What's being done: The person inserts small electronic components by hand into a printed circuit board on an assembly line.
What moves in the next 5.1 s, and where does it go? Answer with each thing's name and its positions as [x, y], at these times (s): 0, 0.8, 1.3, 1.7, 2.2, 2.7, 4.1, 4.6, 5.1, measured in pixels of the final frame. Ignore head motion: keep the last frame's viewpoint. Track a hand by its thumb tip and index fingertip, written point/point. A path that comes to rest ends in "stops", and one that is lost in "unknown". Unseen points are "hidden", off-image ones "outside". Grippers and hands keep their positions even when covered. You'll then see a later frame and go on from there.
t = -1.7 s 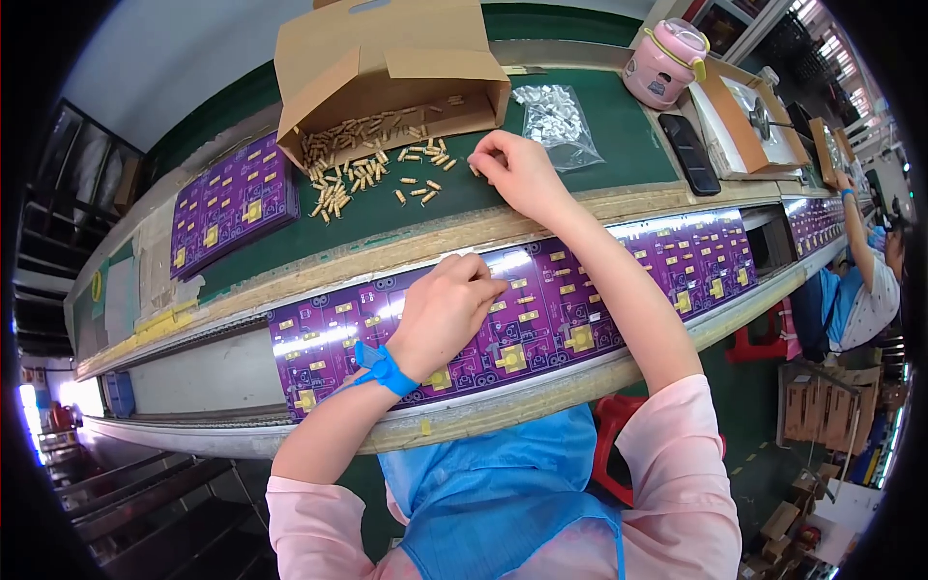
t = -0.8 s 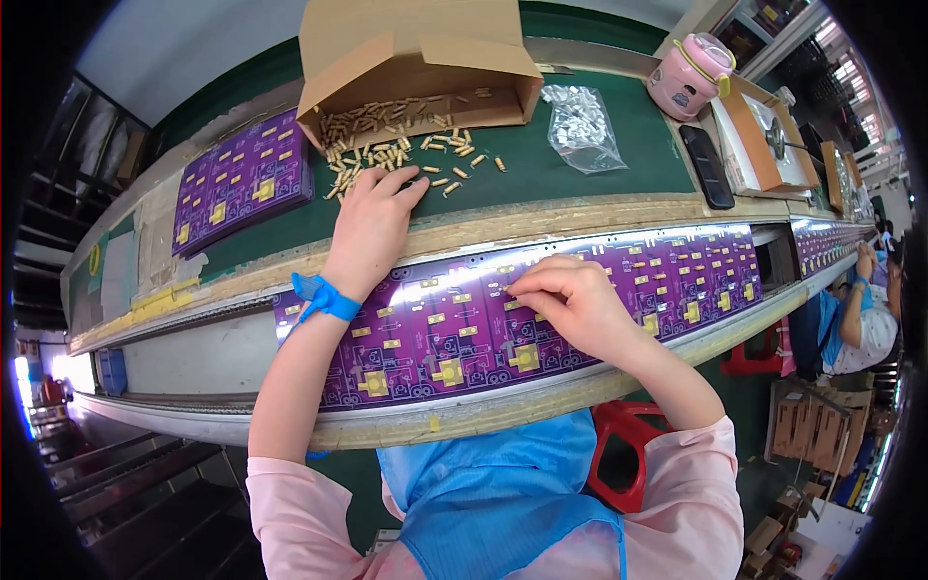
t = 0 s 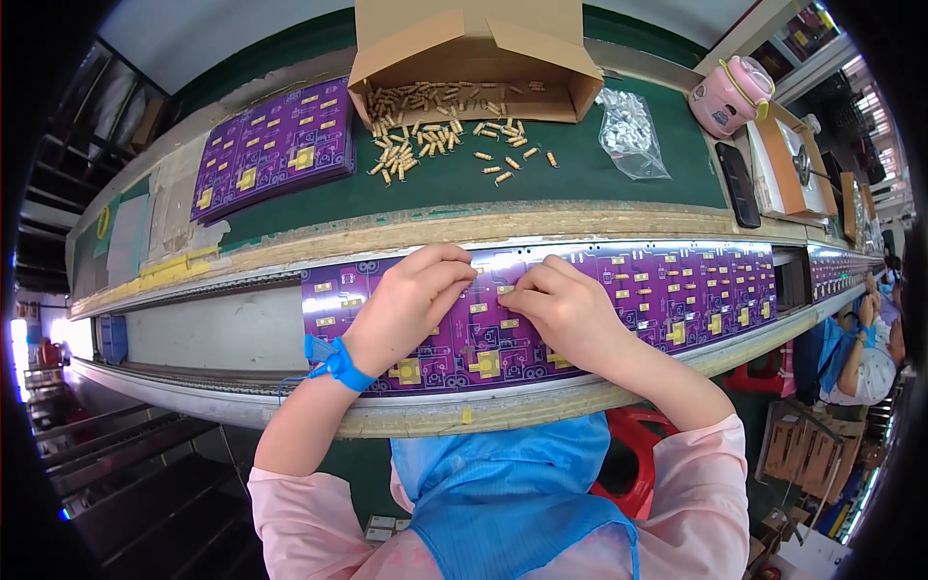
beige resistor: [551, 158] [551, 158] [549, 162] [552, 164] [558, 160] [430, 300] [430, 312] stops
left hand: [466, 284]/[472, 272] [465, 288]/[471, 278] [473, 300]/[483, 288] [471, 298]/[478, 289] [466, 287]/[480, 261] [403, 188]/[406, 174] [382, 283]/[388, 272] [387, 295]/[395, 285] [387, 298]/[397, 285]
right hand: [520, 310]/[512, 300] [532, 246]/[535, 239] [554, 169]/[550, 159] [559, 171]/[553, 164] [563, 163]/[558, 159] [441, 301]/[440, 295] [457, 318]/[452, 302] [466, 308]/[461, 292] [439, 318]/[433, 311]

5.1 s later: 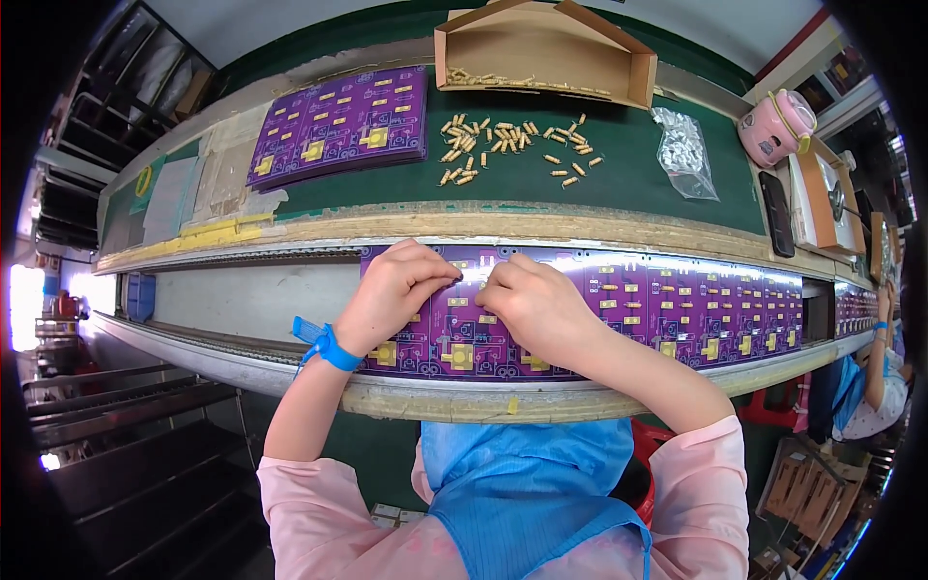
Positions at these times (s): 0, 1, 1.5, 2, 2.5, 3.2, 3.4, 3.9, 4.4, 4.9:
beige resistor: [570, 181] [568, 179] [500, 227] [411, 293] [414, 294] [409, 293] [410, 297] hidden hidden hidden
beige resistor: hidden hidden hidden hidden [374, 250] [392, 264] [393, 265] [392, 269] stops
left hand: [443, 284]/[455, 273] [463, 262]/[467, 252] [461, 185]/[455, 180] [367, 242]/[373, 233] [365, 257]/[371, 245] [378, 268]/[381, 257] [379, 271]/[383, 260] unknown
right hand: [493, 309]/[487, 302] [575, 181]/[579, 173] [563, 184]/[566, 178] [437, 294]/[417, 285] [433, 293]/[424, 291] [428, 297]/[423, 292] [425, 298]/[423, 295] [447, 304]/[429, 290] [439, 311]/[425, 300] [441, 315]/[424, 302]

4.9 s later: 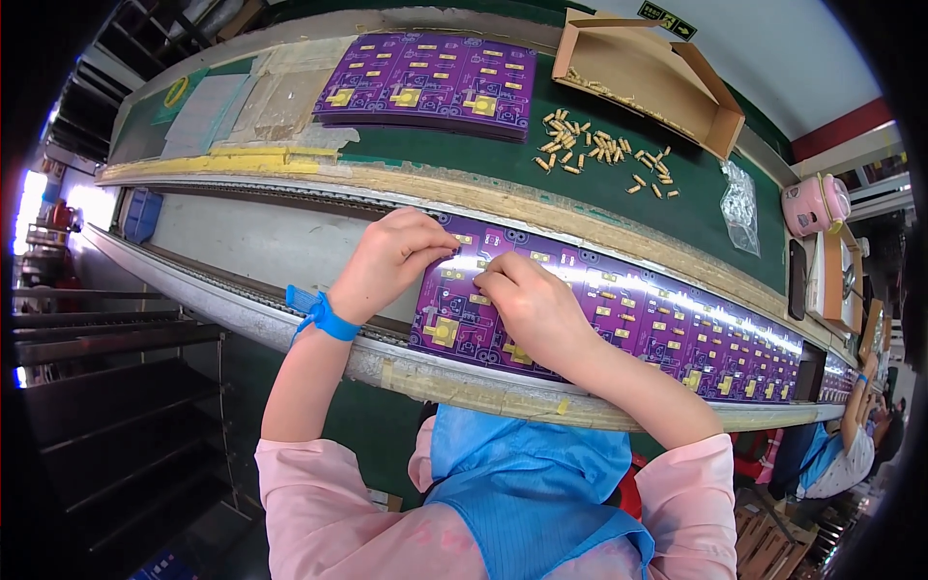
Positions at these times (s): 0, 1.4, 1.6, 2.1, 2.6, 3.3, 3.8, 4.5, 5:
beige resistor: [457, 249] [480, 284] [481, 284] [482, 285] [485, 290] hidden hidden hidden [482, 300]
left hand: [443, 254]/[453, 243] [460, 295]/[475, 283] [456, 298]/[477, 284] [454, 298]/[477, 282] [452, 314]/[476, 287] [457, 331]/[482, 298] [465, 332]/[485, 300] [463, 337]/[483, 301] [455, 334]/[479, 300]
right hand: [500, 302]/[486, 285] [488, 368]/[486, 331] [485, 366]/[485, 334] [487, 372]/[487, 337] [491, 377]/[493, 354] [496, 377]/[494, 357] [499, 377]/[493, 362] [491, 382]/[493, 353] [494, 381]/[495, 354]

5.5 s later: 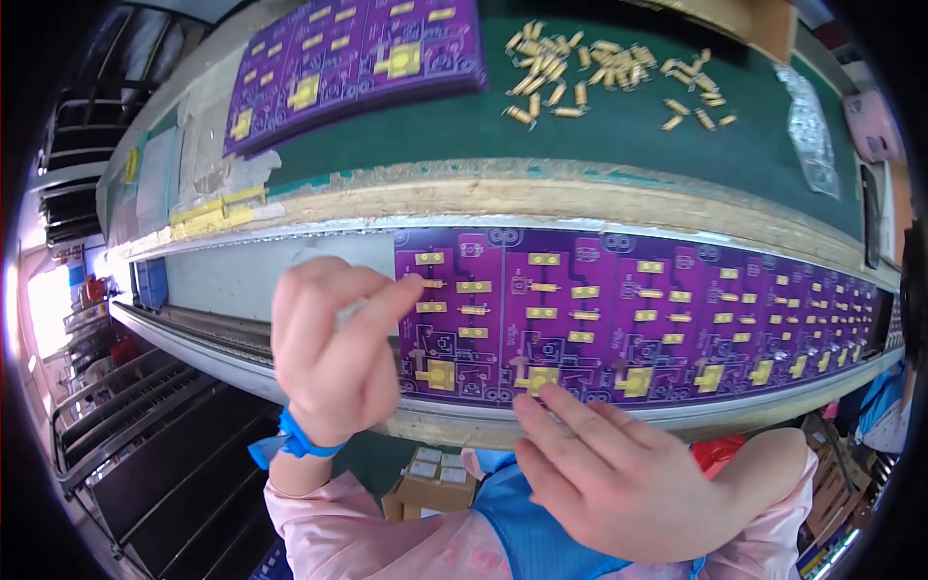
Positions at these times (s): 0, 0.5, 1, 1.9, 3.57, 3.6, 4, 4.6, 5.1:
open cardboard box: [725, 17] [725, 17] [725, 17] outside outside stops
left hand: [389, 324]/[416, 275] [575, 111]/[537, 47] [649, 71]/[630, 48] [490, 1]/outside [679, 110]/[681, 34] [669, 118]/[678, 41] [708, 205]/[741, 168] [742, 249]/[757, 210] [734, 322]/[735, 278]
right hand: [560, 474]/[548, 431] [704, 148]/[709, 105] [648, 76]/[638, 45] [735, 30]/[748, 16] [778, 147]/[778, 122] [771, 138]/[773, 115] [772, 147]/[772, 135] [812, 184]/[818, 174] [741, 331]/[740, 313]

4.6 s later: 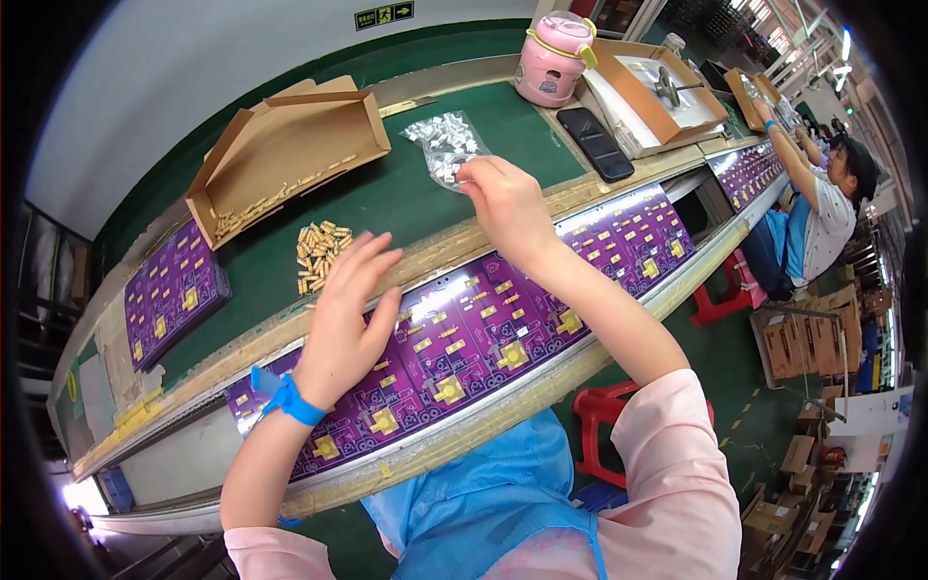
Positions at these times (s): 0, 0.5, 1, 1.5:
small white connector: hidden [423, 339] [422, 396] [420, 435]
left hand: [394, 292]/[398, 257] [412, 342]/[419, 311] [419, 406]/[425, 371] [401, 441]/[424, 415]
right hand: [467, 187]/[463, 176] [426, 344]/[419, 333] [480, 361]/[476, 354] [489, 373]/[485, 368]

